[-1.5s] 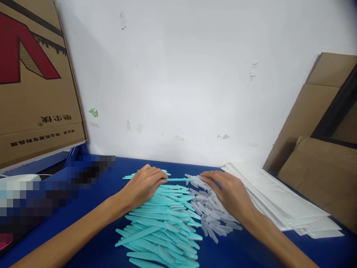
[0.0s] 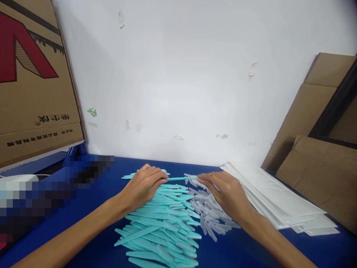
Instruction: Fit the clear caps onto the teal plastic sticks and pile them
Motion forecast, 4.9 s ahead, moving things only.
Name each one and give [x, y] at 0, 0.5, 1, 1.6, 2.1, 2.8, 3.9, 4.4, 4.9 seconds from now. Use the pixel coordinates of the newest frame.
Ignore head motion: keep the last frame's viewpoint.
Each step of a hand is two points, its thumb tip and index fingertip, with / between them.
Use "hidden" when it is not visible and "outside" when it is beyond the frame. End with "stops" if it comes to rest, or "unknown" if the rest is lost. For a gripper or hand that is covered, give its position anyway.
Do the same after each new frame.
teal plastic stick: [174, 179] [174, 185] [149, 172] hidden hidden hidden hidden hidden hidden
clear plastic cap: [195, 178] [193, 188] [164, 169] hidden hidden hidden hidden hidden hidden
teal plastic stick: hidden hidden hidden [160, 186] [163, 177] [171, 183] [150, 171] hidden hidden
clear plastic cap: hidden hidden hidden [194, 192] [195, 182] [192, 185] [164, 169] hidden hidden
left hand: [165, 179]/[168, 180] [169, 184]/[172, 187] [148, 169]/[148, 174] [162, 186]/[160, 188] [159, 176]/[159, 181] [165, 182]/[166, 186] [149, 169]/[149, 174] [158, 179]/[157, 182] [158, 182]/[156, 186]
right hand: [202, 181]/[199, 179] [199, 189]/[192, 188] [200, 189]/[198, 190] [200, 193]/[195, 196] [201, 185]/[199, 187] [196, 187]/[193, 186] [197, 192]/[195, 194] [205, 198]/[202, 198] [203, 192]/[204, 197]

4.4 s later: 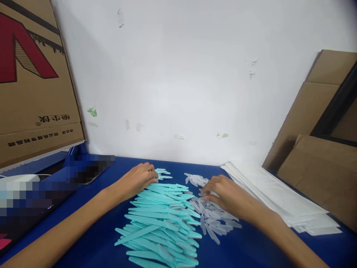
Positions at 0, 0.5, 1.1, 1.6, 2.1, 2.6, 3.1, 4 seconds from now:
teal plastic stick: hidden [159, 184] [166, 179] [168, 180] [170, 182] [174, 185] [150, 170] hidden
clear plastic cap: hidden [197, 191] [194, 182] [192, 184] [191, 185] [189, 190] [162, 169] hidden
left hand: [157, 178]/[156, 181] [158, 181]/[156, 185] [161, 178]/[161, 182] [162, 179]/[162, 182] [162, 178]/[165, 182] [167, 181]/[171, 186] [146, 170]/[147, 175] [158, 181]/[159, 187]
right hand: [204, 197]/[202, 197] [203, 191]/[203, 196] [200, 184]/[195, 183] [198, 186]/[194, 185] [199, 186]/[193, 185] [192, 193]/[187, 192] [203, 188]/[204, 191] [200, 193]/[201, 196]

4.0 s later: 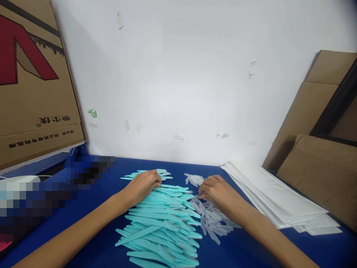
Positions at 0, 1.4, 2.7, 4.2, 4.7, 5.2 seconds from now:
teal plastic stick: [162, 186] [174, 177] [175, 181] [176, 185] [162, 173] [147, 172]
clear plastic cap: [198, 196] [196, 182] [196, 182] [196, 182] [180, 174] [162, 170]
left hand: [159, 181]/[159, 187] [163, 175]/[164, 178] [165, 178]/[165, 183] [166, 183]/[172, 189] [154, 172]/[158, 175] [147, 171]/[146, 175]
right hand: [200, 194]/[202, 197] [199, 184]/[199, 181] [202, 178]/[200, 179] [199, 180]/[199, 181] [201, 181]/[197, 180] [205, 190]/[205, 194]

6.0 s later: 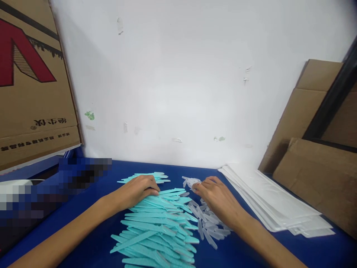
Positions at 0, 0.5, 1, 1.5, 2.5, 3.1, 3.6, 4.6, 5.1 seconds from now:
teal plastic stick: [161, 193] [161, 192] [162, 184] [166, 181] [149, 175] hidden hidden hidden hidden
clear plastic cap: [192, 188] [189, 192] [191, 186] [189, 185] [164, 174] hidden hidden hidden hidden
teal plastic stick: hidden hidden hidden hidden hidden [159, 193] [158, 191] [164, 191] [171, 191]
clear plastic cap: hidden hidden hidden hidden hidden hidden [200, 192] [191, 187] [188, 191]
left hand: [160, 192]/[160, 197] [159, 191]/[158, 195] [156, 182]/[156, 186] [158, 179]/[158, 182] [146, 175]/[148, 179] [159, 191]/[157, 196] [158, 191]/[156, 196] [163, 192]/[170, 190] [154, 188]/[171, 188]
right hand: [199, 190]/[194, 192] [195, 193]/[193, 195] [196, 190]/[191, 189] [196, 187]/[190, 185] [195, 190]/[191, 189] [206, 193]/[203, 194] [204, 191]/[203, 195] [195, 188]/[193, 188] [192, 193]/[188, 192]

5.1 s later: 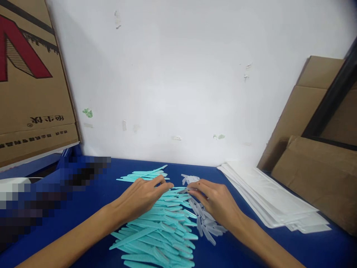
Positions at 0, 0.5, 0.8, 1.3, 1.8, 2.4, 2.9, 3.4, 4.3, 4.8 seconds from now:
teal plastic stick: [171, 188] [174, 190] [173, 190] [158, 175] [148, 175] hidden hidden hidden hidden hidden
clear plastic cap: [187, 188] [186, 190] [186, 190] [173, 173] [161, 174] hidden hidden hidden hidden hidden
teal plastic stick: hidden hidden hidden hidden hidden [157, 188] [156, 188] [157, 185] [160, 185] [167, 185]
left hand: [154, 186]/[171, 186] [160, 189]/[174, 187] [162, 191]/[175, 190] [157, 176]/[163, 174] [152, 176]/[152, 177] [153, 186]/[155, 191] [154, 186]/[152, 190] [155, 182]/[154, 188] [159, 182]/[159, 186] [161, 184]/[162, 188]
right hand: [191, 190]/[188, 190] [191, 191]/[187, 189] [189, 194]/[185, 192] [193, 188]/[187, 180] [199, 185]/[193, 184] [198, 191]/[189, 187] [202, 190]/[189, 188] [196, 192]/[189, 192] [197, 187]/[188, 184] [191, 189]/[186, 189]

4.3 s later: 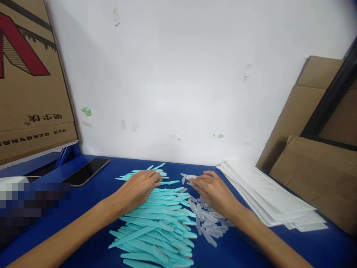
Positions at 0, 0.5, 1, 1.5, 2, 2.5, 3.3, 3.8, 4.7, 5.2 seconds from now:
teal plastic stick: [159, 184] [166, 184] [166, 184] [168, 184] [170, 190] [146, 172] hidden hidden hidden hidden
clear plastic cap: [189, 179] [187, 186] [187, 186] [187, 186] [184, 190] hidden hidden hidden hidden hidden
teal plastic stick: hidden hidden hidden hidden hidden hidden [158, 190] [156, 184] [171, 191] [166, 183]
clear plastic cap: hidden hidden hidden hidden hidden hidden [192, 188] [188, 184] [181, 193] [181, 183]
left hand: [158, 181]/[158, 185] [160, 183]/[162, 187] [153, 182]/[164, 185] [153, 183]/[164, 186] [158, 190]/[169, 192] [146, 173]/[146, 176] [156, 189]/[155, 195] [155, 182]/[155, 187] [161, 192]/[173, 193] [156, 182]/[171, 182]
right hand: [196, 187]/[188, 183] [190, 189]/[186, 188] [192, 189]/[186, 187] [192, 188]/[185, 187] [191, 193]/[182, 191] [200, 183]/[200, 184] [196, 189]/[194, 192] [193, 187]/[189, 186] [186, 197]/[179, 193] [193, 185]/[187, 180]

